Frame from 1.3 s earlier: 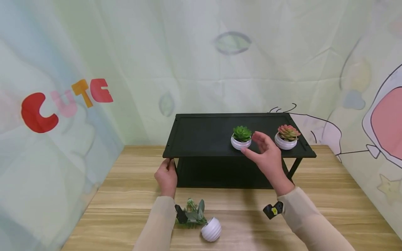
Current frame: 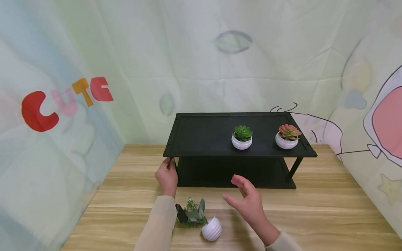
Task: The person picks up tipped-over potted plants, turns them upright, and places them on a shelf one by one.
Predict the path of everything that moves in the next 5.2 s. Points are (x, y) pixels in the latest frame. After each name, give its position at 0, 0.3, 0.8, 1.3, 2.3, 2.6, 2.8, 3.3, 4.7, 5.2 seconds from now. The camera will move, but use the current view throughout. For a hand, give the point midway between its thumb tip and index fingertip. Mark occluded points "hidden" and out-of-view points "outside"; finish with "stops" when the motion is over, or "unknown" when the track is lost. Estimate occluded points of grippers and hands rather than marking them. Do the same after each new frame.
leafy green plant in white ribbed pot: (207, 224) (207, 224) (207, 224) (207, 224) (206, 223) (208, 221) (210, 220) (212, 218) (216, 221) (217, 221)
right hand: (220, 185) (214, 197) (209, 209) (205, 216) (200, 223) (203, 221) (204, 220) (206, 219) (210, 223) (210, 224)

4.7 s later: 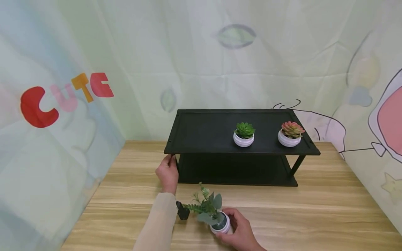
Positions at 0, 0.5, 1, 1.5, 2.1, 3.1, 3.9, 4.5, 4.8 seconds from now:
leafy green plant in white ribbed pot: (217, 218) (218, 218) (217, 219) (218, 216) (215, 199) (210, 168) (207, 147) (202, 134) (202, 132)
right hand: (211, 220) (211, 221) (210, 221) (211, 219) (209, 203) (205, 173) (201, 154) (197, 142) (196, 139)

